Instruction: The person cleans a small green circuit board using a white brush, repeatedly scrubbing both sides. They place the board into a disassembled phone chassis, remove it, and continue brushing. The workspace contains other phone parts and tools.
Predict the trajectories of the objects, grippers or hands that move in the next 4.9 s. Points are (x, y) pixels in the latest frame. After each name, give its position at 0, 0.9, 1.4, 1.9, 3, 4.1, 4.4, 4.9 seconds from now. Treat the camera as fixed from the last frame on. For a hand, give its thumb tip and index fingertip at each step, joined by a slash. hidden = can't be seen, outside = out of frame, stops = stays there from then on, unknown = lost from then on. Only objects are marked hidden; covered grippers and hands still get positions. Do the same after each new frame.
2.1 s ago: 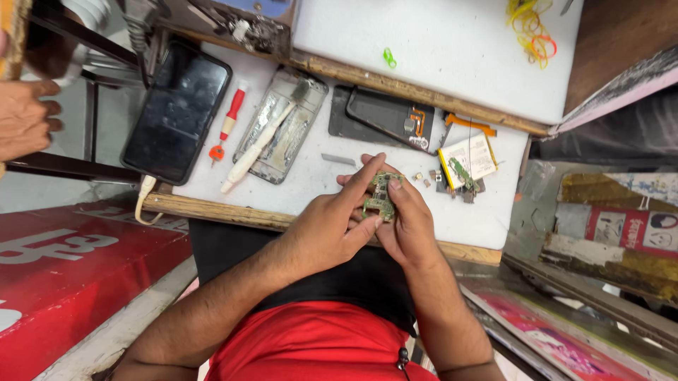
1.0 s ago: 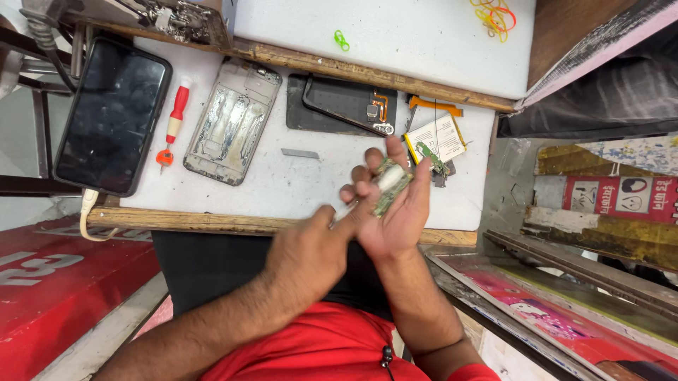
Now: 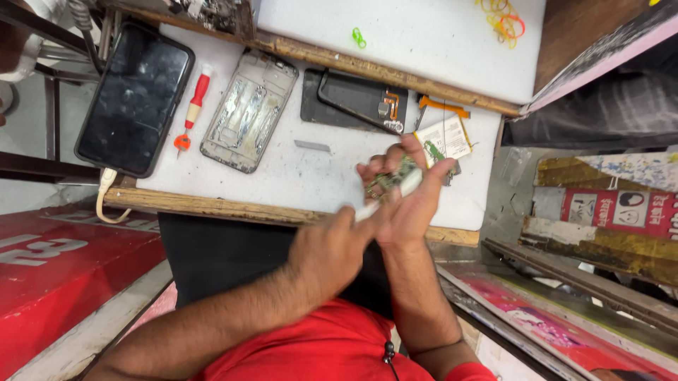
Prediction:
small green circuit board: (392, 180) (407, 181) (416, 188) (414, 191) (380, 197) (413, 180) (423, 192) (410, 187)
white toothbrush: (371, 208) (364, 201) (374, 208) (381, 205) (369, 147) (386, 211) (386, 229) (379, 221)
left hand: (359, 233)/(393, 199) (335, 227)/(369, 195) (353, 233)/(395, 198) (353, 234)/(394, 198) (369, 181)/(368, 159) (364, 230)/(405, 204) (360, 236)/(384, 223) (353, 237)/(377, 221)
right hand: (458, 168)/(405, 149) (437, 158)/(423, 135) (464, 167)/(425, 145) (463, 165)/(428, 143) (382, 211)/(378, 155) (456, 169)/(439, 150) (465, 175)/(449, 152) (459, 173)/(433, 147)

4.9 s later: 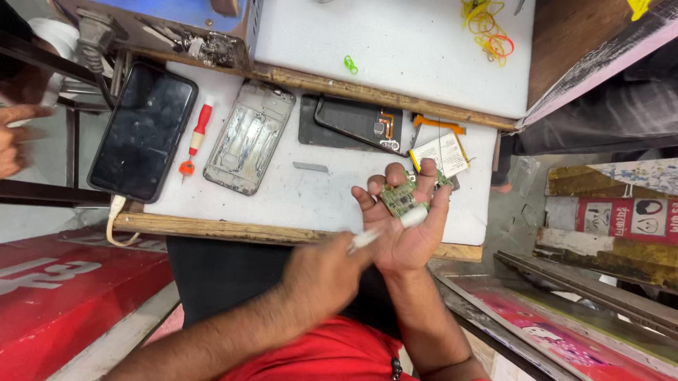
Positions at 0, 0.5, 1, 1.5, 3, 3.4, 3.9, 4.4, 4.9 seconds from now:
small green circuit board: (403, 199) (403, 199) (407, 211) (405, 210) (407, 208) (374, 192) (357, 199) (360, 203) (365, 213)
white toothbrush: (373, 234) (375, 227) (357, 225) (374, 246) (371, 47) (419, 132) stops
left hand: (350, 250)/(373, 233) (351, 247)/(383, 218) (340, 243)/(375, 214) (357, 261)/(394, 235) (378, 119)/(400, 91) (364, 215)/(373, 187) (334, 206)/(340, 172) (339, 218)/(341, 175) (345, 224)/(352, 189)
right hand: (450, 184)/(423, 159) (460, 187)/(421, 157) (457, 187)/(425, 162) (462, 197)/(426, 166) (462, 193)/(426, 157) (430, 209)/(392, 163) (380, 219)/(380, 187) (385, 218)/(381, 189) (371, 226)/(378, 201)

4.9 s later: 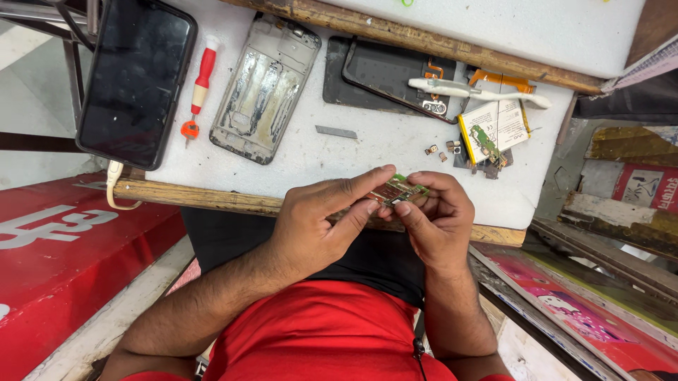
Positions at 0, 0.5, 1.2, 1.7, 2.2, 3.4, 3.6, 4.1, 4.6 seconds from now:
small green circuit board: (398, 192) (413, 193) (454, 186) (432, 182) (427, 180) (420, 195) (416, 196) (422, 202) (418, 202)
white toothbrush: (479, 93) (479, 93) (479, 93) (500, 70) hidden hidden hidden hidden hidden
left hand: (374, 206)/(388, 165) (402, 216)/(405, 180) (340, 138)/(345, 113) (429, 75)/(436, 60) (358, 50)/(367, 32) (383, 197)/(388, 184) (388, 194)/(392, 177) (393, 193)/(394, 178) (394, 188)/(394, 179)
right hand: (402, 204)/(412, 176) (409, 212)/(415, 157) (455, 195)/(466, 149) (435, 193)/(448, 145) (429, 183)/(443, 154) (411, 201)/(410, 188) (413, 201)/(410, 192) (418, 205)/(416, 196) (409, 200)/(409, 193)

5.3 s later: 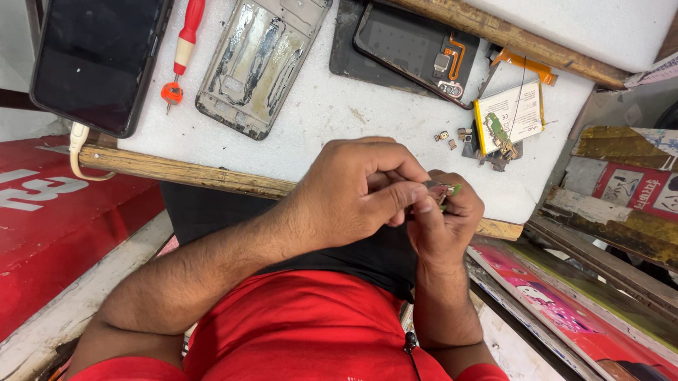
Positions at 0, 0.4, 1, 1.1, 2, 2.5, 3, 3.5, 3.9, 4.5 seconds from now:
thin grey metal blade: (432, 184) (394, 203) hidden hidden hidden hidden hidden hidden (430, 192) (441, 200)
left hand: (420, 187)/(422, 183) (393, 209)/(393, 193) (407, 190)/(418, 169) (406, 188)/(418, 168) (417, 189)/(423, 172) (416, 189)/(425, 170) (415, 187)/(424, 168) (415, 192)/(425, 175) (419, 193)/(423, 184) (431, 206)/(436, 196)
right hand: (429, 196)/(424, 198) (438, 201)/(428, 195) (424, 201)/(420, 192) (422, 201)/(419, 191) (428, 200)/(423, 196) (430, 199)/(426, 193) (427, 194)/(421, 193) (438, 200)/(424, 198) (433, 203)/(421, 193) (434, 208)/(427, 203)

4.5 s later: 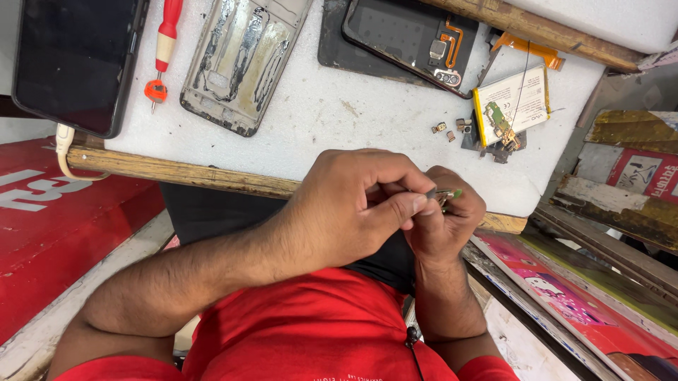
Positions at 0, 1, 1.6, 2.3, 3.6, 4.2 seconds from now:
small green circuit board: (443, 198) (438, 195) (439, 199) (440, 201) (457, 204) (462, 210)
left hand: (421, 200)/(428, 189) (405, 196)/(418, 174) (412, 197)/(422, 181) (417, 208)/(432, 192) (418, 223)/(430, 208) (419, 225)/(444, 203)
right hand: (429, 202)/(423, 196) (430, 205)/(420, 192) (426, 200)/(421, 189) (432, 206)/(422, 194) (452, 217)/(435, 200) (457, 220)/(435, 201)

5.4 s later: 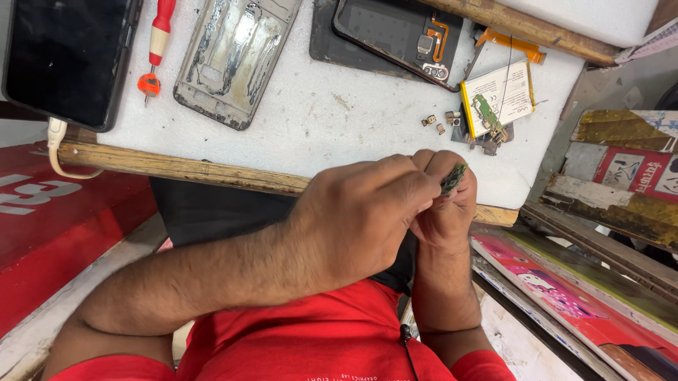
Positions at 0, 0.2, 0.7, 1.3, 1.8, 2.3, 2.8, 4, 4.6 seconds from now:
small green circuit board: (451, 180) (434, 175) (430, 181) (436, 177) (396, 141) (398, 143) (391, 152) (394, 152) (399, 136)
left hand: (418, 201)/(425, 189) (403, 189)/(409, 172) (387, 187)/(398, 175) (405, 193)/(411, 176) (375, 157)/(375, 143) (372, 162)/(374, 149) (352, 172)/(359, 157) (362, 172)/(368, 164) (339, 129)/(348, 107)
right hand: (445, 197)/(429, 193) (430, 184)/(422, 172) (419, 187)/(412, 176) (430, 185)/(419, 169) (392, 149)/(423, 119) (389, 153)/(405, 148) (395, 156)/(401, 159) (400, 153)/(404, 161) (405, 143)/(428, 129)

